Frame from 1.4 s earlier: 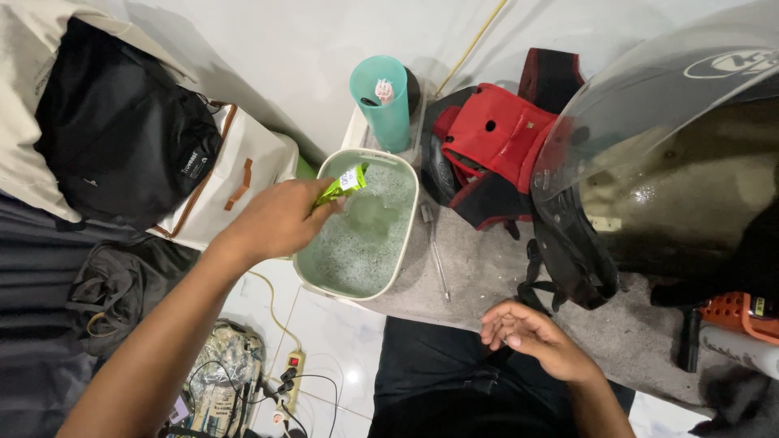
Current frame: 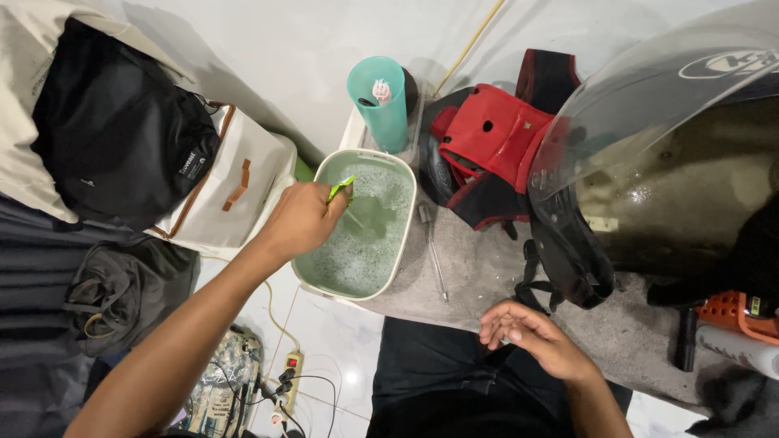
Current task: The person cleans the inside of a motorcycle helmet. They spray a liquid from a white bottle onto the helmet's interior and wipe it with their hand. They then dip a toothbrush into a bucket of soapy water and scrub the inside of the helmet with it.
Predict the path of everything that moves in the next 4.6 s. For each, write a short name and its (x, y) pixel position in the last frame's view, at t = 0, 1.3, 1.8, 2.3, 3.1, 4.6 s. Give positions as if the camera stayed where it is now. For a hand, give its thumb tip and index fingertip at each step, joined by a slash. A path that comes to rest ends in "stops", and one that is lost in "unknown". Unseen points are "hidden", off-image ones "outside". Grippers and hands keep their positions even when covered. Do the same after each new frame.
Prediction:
green dish soap pouch: (340, 187) (330, 171) (302, 123) (356, 92) (347, 95) (347, 95)
clear plastic toothbrush: (433, 252) (433, 252) (433, 252) (433, 252) (458, 238) hidden
left hand: (349, 189)/(312, 215) (340, 175)/(327, 186) (303, 131)/(304, 131) (361, 99)/(356, 99) (308, 126)/(307, 113) (284, 246)/(306, 232)
right hand: (505, 329)/(481, 322) (507, 327)/(483, 322) (509, 324)/(483, 320) (506, 322)/(482, 317) (465, 285)/(470, 258) (389, 222)/(401, 225)

